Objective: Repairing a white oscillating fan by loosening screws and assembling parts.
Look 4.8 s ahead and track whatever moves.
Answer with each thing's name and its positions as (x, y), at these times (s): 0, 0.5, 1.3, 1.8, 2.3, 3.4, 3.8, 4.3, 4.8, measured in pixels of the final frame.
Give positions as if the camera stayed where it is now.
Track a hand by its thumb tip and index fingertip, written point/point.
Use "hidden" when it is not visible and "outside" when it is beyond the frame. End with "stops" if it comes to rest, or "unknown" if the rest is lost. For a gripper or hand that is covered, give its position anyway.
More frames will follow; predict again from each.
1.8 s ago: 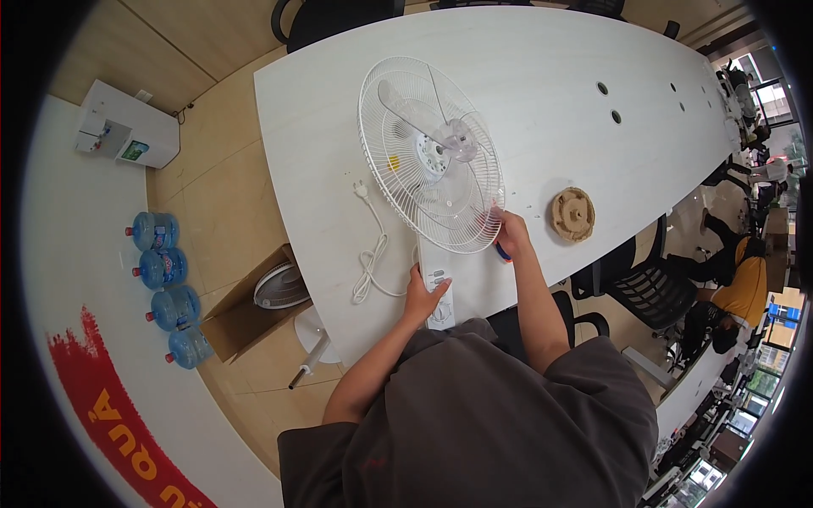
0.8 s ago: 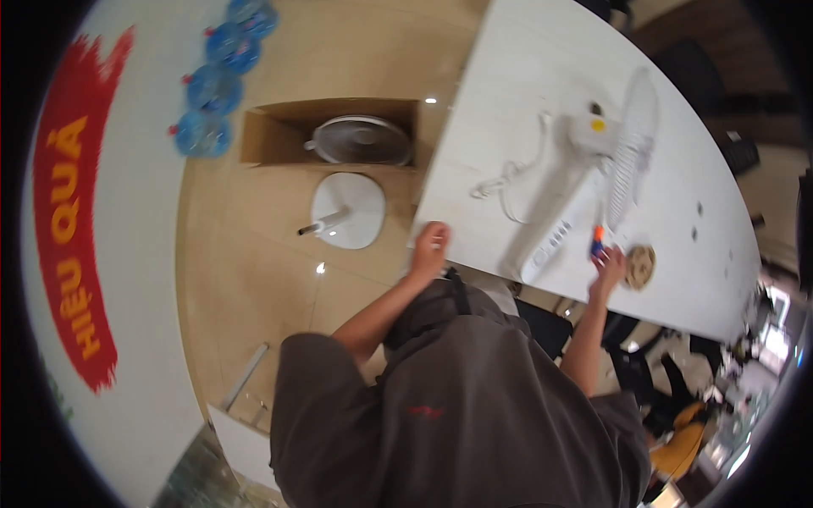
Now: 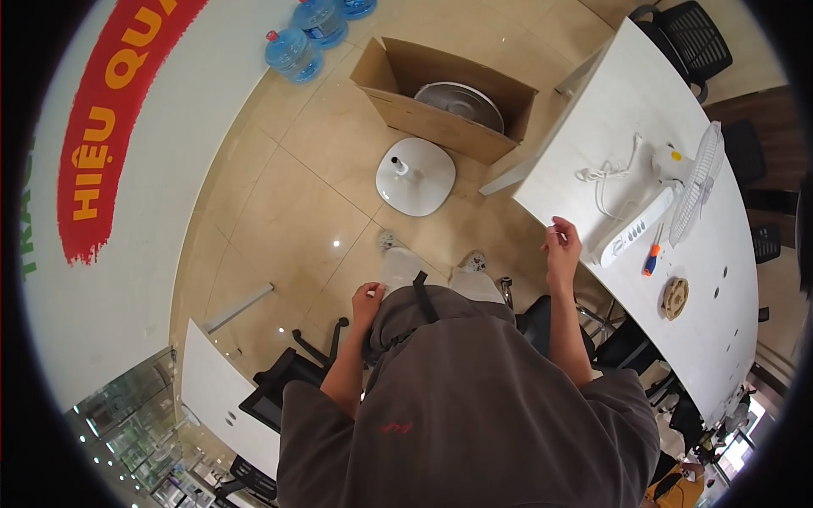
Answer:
white plastic blade cap nut: hidden hidden hidden hidden hidden (457, 122) (465, 111) (380, 116) (339, 300)
left hand: (378, 285)/(376, 285) (287, 253)/(292, 262) (285, 147)/(280, 148) (275, 118)/(268, 117) (278, 118)/(275, 116) (278, 113)/(275, 112) (282, 107)/(280, 107) (319, 94)/(320, 94) (348, 142)/(346, 142)
right hand: (553, 226)/(554, 219) (437, 217)/(440, 218) (396, 97)/(399, 102) (398, 114)/(402, 118) (427, 104)/(436, 117) (467, 105)/(466, 109) (477, 102)/(476, 107) (393, 125)/(388, 113) (351, 305)/(349, 295)

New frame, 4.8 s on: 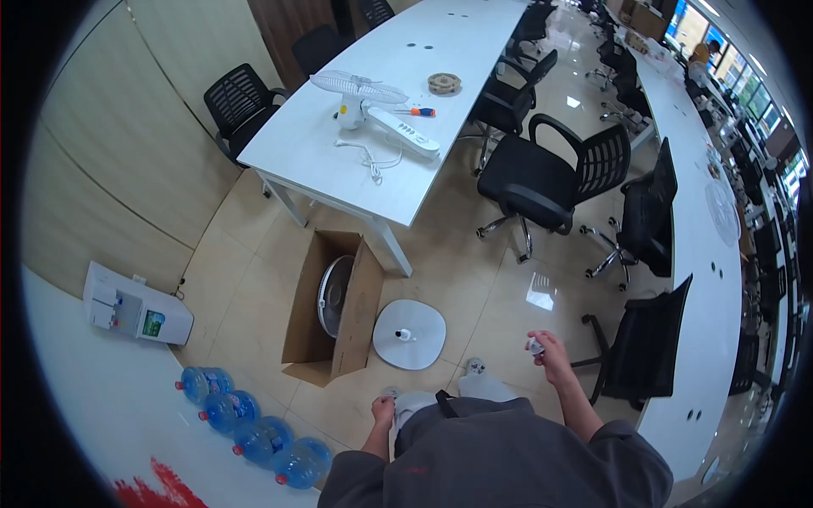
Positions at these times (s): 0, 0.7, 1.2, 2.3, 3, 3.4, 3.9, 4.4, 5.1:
white oscillating fan with clear blades: (367, 107) (367, 107) (367, 107) (359, 106) (353, 108) (355, 111) (351, 112) stops
white plastic blade cap nut: (535, 347) (523, 223) (476, 117) (369, 96) (361, 94) (352, 101) stops
left hand: (390, 395)/(390, 398) (419, 293)/(421, 297) (405, 156)/(396, 160) (373, 99)/(353, 91) (368, 99)/(348, 93) (361, 110)/(340, 103) (357, 109)/(336, 102) stops
right hand: (535, 334)/(528, 341) (523, 220)/(521, 217) (473, 117)/(475, 116) (373, 97)/(367, 93) (365, 95)/(357, 92) (357, 104)/(351, 100) (341, 101)/(355, 99) (338, 94)/(356, 94) (351, 96)/(354, 91)

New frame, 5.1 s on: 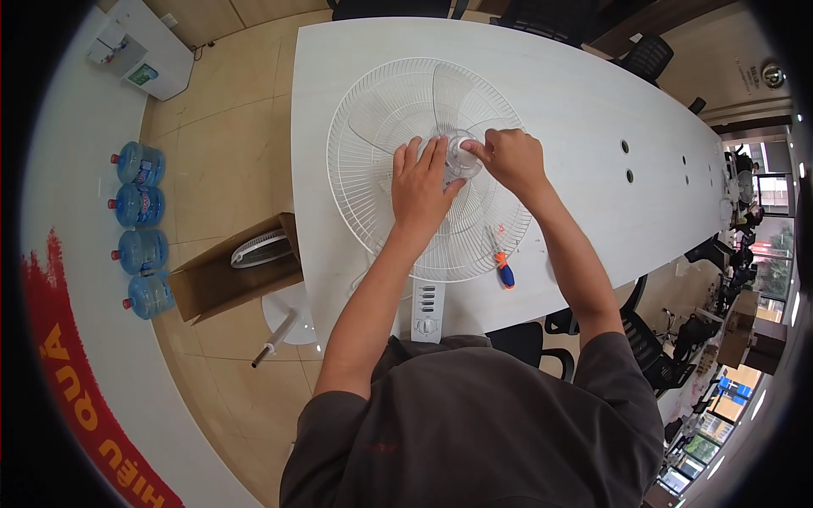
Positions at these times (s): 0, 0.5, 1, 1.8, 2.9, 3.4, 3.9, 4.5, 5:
right hand: (477, 154)/(492, 151) (464, 142)/(488, 154) (470, 150)/(480, 145) (477, 158)/(471, 137) (476, 151)/(488, 146) (463, 148)/(482, 149) (475, 151)/(468, 137) (467, 154)/(476, 148) (467, 147)/(470, 131)

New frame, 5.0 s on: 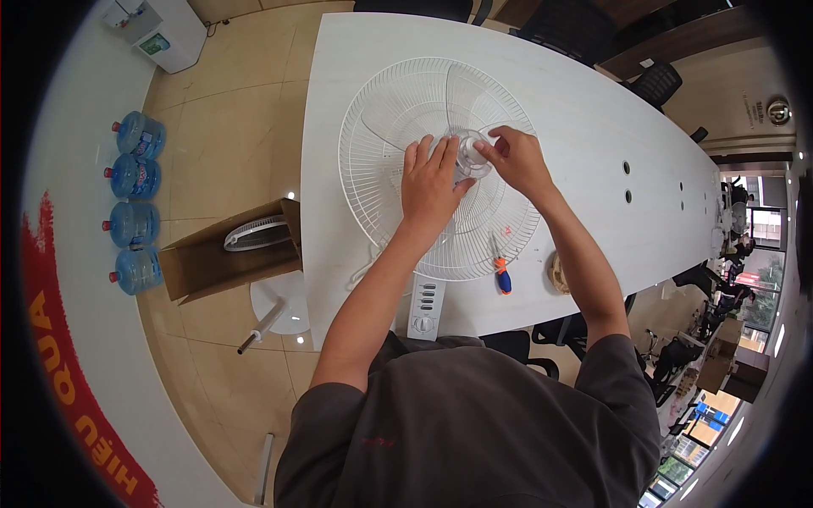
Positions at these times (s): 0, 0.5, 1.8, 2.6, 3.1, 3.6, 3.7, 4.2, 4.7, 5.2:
right hand: (480, 152)/(484, 137) (474, 166)/(471, 146) (482, 159)/(472, 146) (476, 165)/(473, 145) (482, 164)/(470, 147) (476, 161)/(477, 147) (477, 159)/(471, 145) (474, 160)/(474, 142) (469, 161)/(475, 145) (469, 165)/(476, 145)

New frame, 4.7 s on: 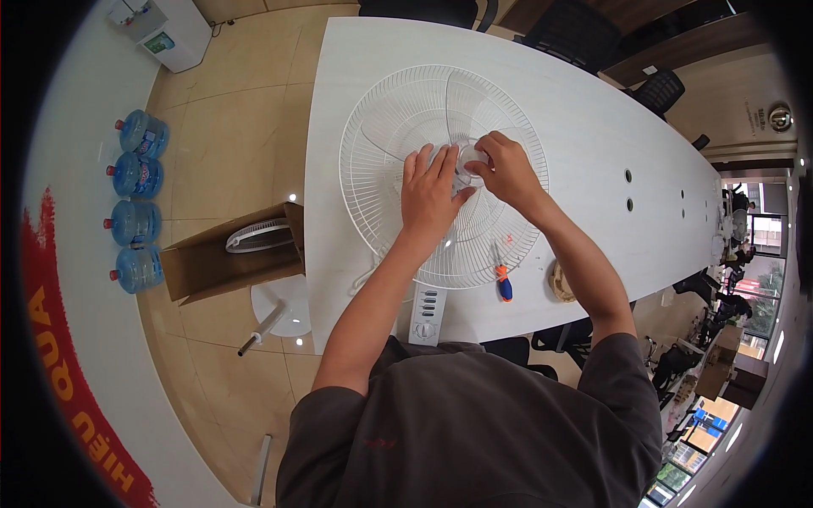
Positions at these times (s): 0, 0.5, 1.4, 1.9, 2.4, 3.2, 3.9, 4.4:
white plastic blade cap nut: (475, 159) (476, 159) (477, 158) (475, 159) (474, 158) (473, 160) (475, 156) (498, 141)
right hand: (473, 169)/(480, 153) (473, 173)/(481, 153) (477, 176)/(475, 151) (469, 167)/(496, 157) (469, 163)/(488, 154) (473, 170)/(493, 158) (474, 171)/(478, 138) (496, 160)/(496, 132)

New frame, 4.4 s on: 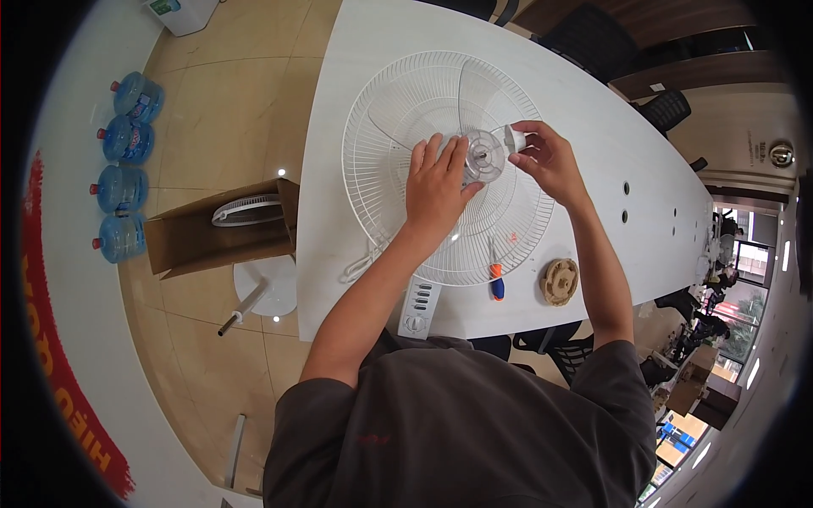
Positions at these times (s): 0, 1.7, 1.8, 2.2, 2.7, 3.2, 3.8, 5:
white plastic blade cap nut: (513, 140) (492, 146) (490, 147) (476, 151) stops
right hand: (509, 158)/(513, 130) (491, 159)/(492, 137) (490, 159)/(491, 136) (487, 166)/(482, 140) (485, 166)/(478, 144) (472, 172)/(486, 152) (487, 164)/(488, 153) (467, 165)/(499, 160)

